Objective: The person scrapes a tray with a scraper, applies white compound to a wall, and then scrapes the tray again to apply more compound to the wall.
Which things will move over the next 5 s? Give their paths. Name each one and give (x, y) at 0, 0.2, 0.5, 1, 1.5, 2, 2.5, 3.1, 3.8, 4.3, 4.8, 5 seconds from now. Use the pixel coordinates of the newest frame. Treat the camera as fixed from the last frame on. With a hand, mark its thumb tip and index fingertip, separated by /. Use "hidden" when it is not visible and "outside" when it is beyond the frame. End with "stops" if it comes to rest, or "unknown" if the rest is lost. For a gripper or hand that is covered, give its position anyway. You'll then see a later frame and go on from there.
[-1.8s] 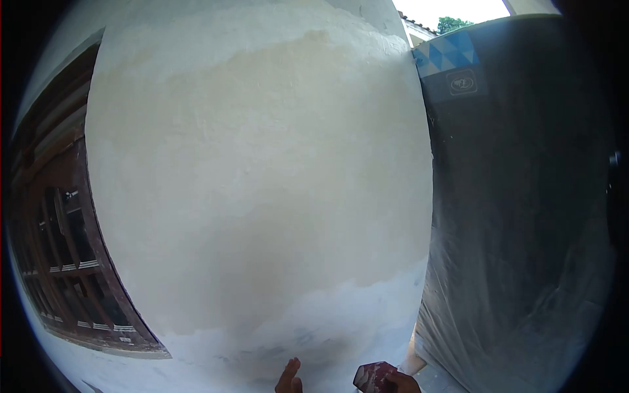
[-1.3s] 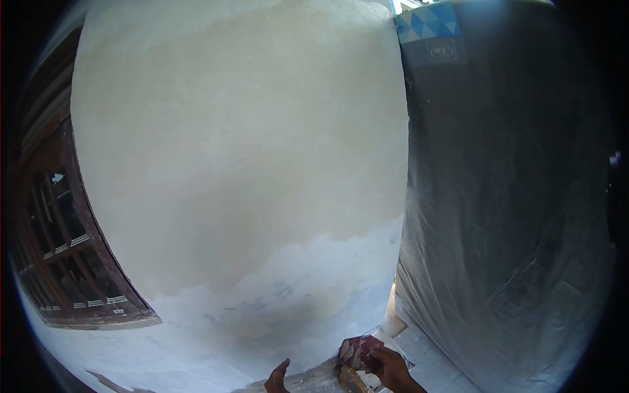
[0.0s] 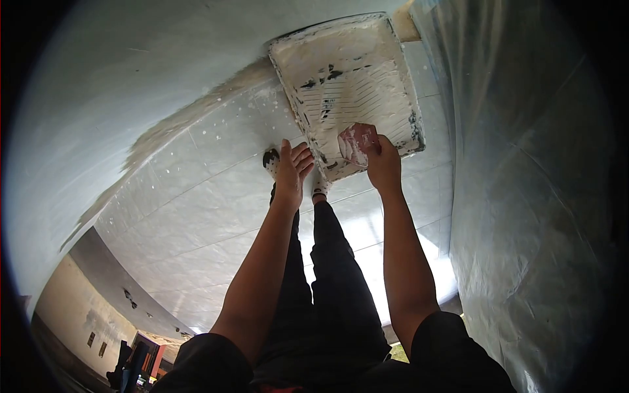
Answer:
red plastic scraper: (359, 144) (351, 146) (345, 141) (333, 135) (337, 130) (359, 135) (416, 180) hidden hidden hidden hidden hidden
right hand: (367, 143)/(368, 143) (360, 144)/(361, 143) (354, 139)/(356, 138) (342, 133)/(343, 132) (345, 127)/(341, 125) (368, 142)/(363, 134) (430, 212)/(424, 180) unknown

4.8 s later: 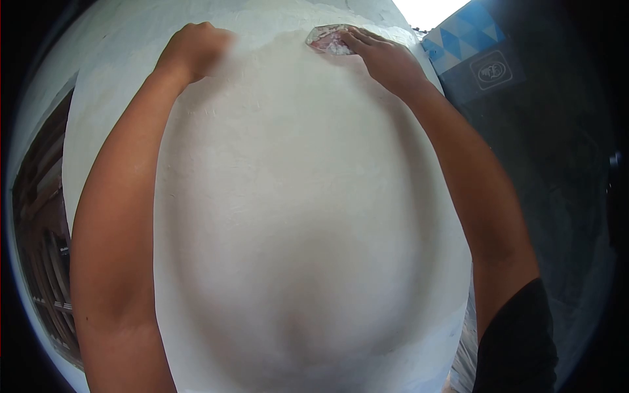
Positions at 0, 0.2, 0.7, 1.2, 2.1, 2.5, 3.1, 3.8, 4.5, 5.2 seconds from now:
red plastic scraper: (332, 39) (353, 37) (335, 36) (334, 39) (324, 42) (331, 36) (358, 49) (344, 39) (364, 36) (367, 35)
right hand: (373, 52)/(348, 34) (391, 50)/(367, 29) (379, 45)/(350, 25) (380, 47)/(350, 27) (367, 50)/(335, 35) (375, 46)/(345, 27) (394, 59)/(370, 44) (364, 31)/(362, 32) (381, 28)/(380, 25) (382, 30)/(380, 30)

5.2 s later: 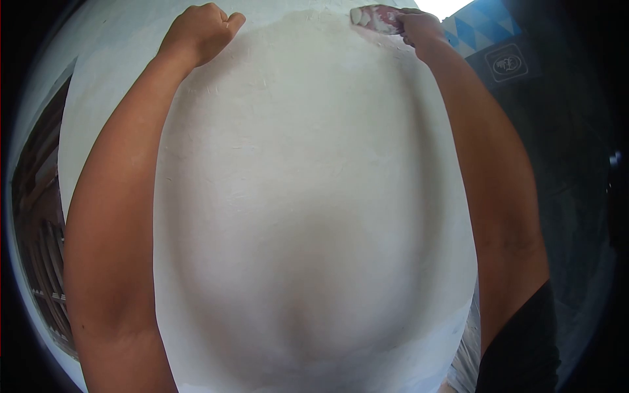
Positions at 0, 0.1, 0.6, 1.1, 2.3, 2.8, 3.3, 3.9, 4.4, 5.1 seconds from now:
red plastic scraper: (379, 20) (381, 12) (367, 19) (396, 31) (340, 15) (358, 19) (393, 10) (359, 27) (391, 14) (371, 23)
left hand: (235, 18)/(204, 37) (235, 17)/(204, 37) (236, 16)/(206, 37) (235, 17)/(204, 39) (232, 15)/(202, 36) (233, 16)/(202, 37) (231, 18)/(206, 40) (238, 23)/(214, 50) (231, 16)/(206, 40) (233, 22)/(208, 48)
right hand: (395, 15)/(393, 15) (402, 12)/(396, 11) (390, 10)/(386, 10) (412, 27)/(409, 29) (361, 4)/(361, 4) (383, 9)/(380, 9) outside (367, 40)/(368, 37) (408, 27)/(397, 12) (390, 42)/(372, 27)

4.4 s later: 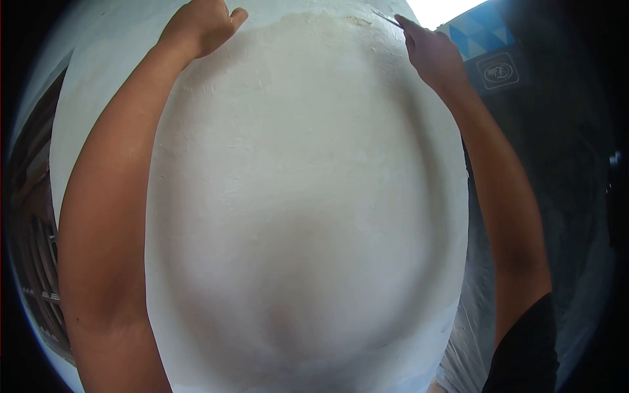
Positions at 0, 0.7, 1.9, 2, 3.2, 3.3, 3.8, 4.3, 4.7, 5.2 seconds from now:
red plastic scraper: (389, 20) (369, 27) (363, 34) (358, 15) (398, 207) (417, 279) outside outside outside outside
left hand: (236, 14)/(210, 36) (237, 20)/(211, 44) (246, 23)/(221, 44) (247, 24)/(222, 44) (262, 78)/(252, 48) (268, 208)/(264, 160) outside outside outside outside
right hand: (406, 33)/(396, 18) (387, 46)/(371, 31) (392, 51)/(374, 38) (387, 34)/(372, 21) (426, 233)/(420, 204) (441, 301)/(439, 281) outside outside outside outside

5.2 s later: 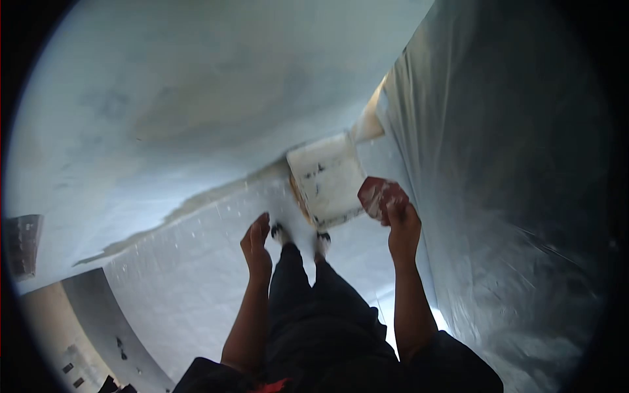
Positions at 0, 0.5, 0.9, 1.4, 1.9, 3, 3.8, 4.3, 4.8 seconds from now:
red plastic scraper: (382, 199) (337, 203) (332, 205) (327, 189) (300, 155) (299, 160) (301, 164) (305, 170) (314, 174)
left hand: (253, 225)/(264, 216) (286, 207)/(297, 212) (289, 208)/(303, 214) (288, 204)/(303, 210) (269, 180)/(282, 178) (266, 162)/(280, 161) (270, 158)/(278, 161) stops
right hand: (391, 204)/(390, 208) (343, 200)/(345, 201) (339, 202)/(341, 202) (333, 184)/(335, 188) (309, 158)/(298, 156) (308, 167)/(299, 162) (308, 171)/(300, 164) (309, 173)/(303, 173) (317, 175)/(312, 176)

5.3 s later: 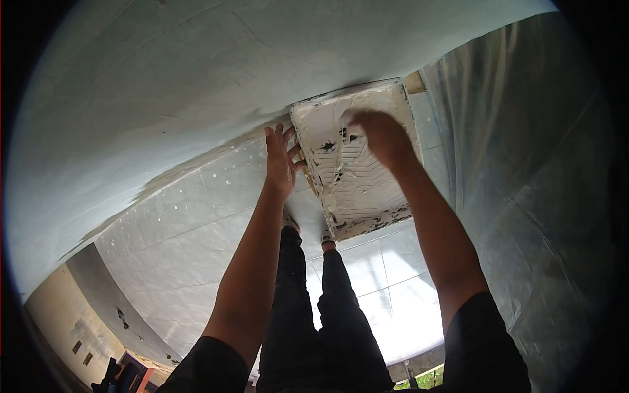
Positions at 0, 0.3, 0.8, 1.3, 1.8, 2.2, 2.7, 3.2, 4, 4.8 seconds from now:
red plastic scraper: (354, 120) (339, 150) (360, 108) (359, 95) (346, 115) (367, 112) (390, 103) (368, 123) (368, 111) (341, 181)
right hand: (373, 130)/(352, 121) (365, 156)/(341, 149) (379, 120)/(359, 107) (376, 110)/(358, 95) (359, 131)/(342, 118) (382, 126)/(367, 117) (396, 118)/(396, 114) (377, 131)/(375, 127) (385, 116)/(371, 107) (356, 189)/(340, 184)

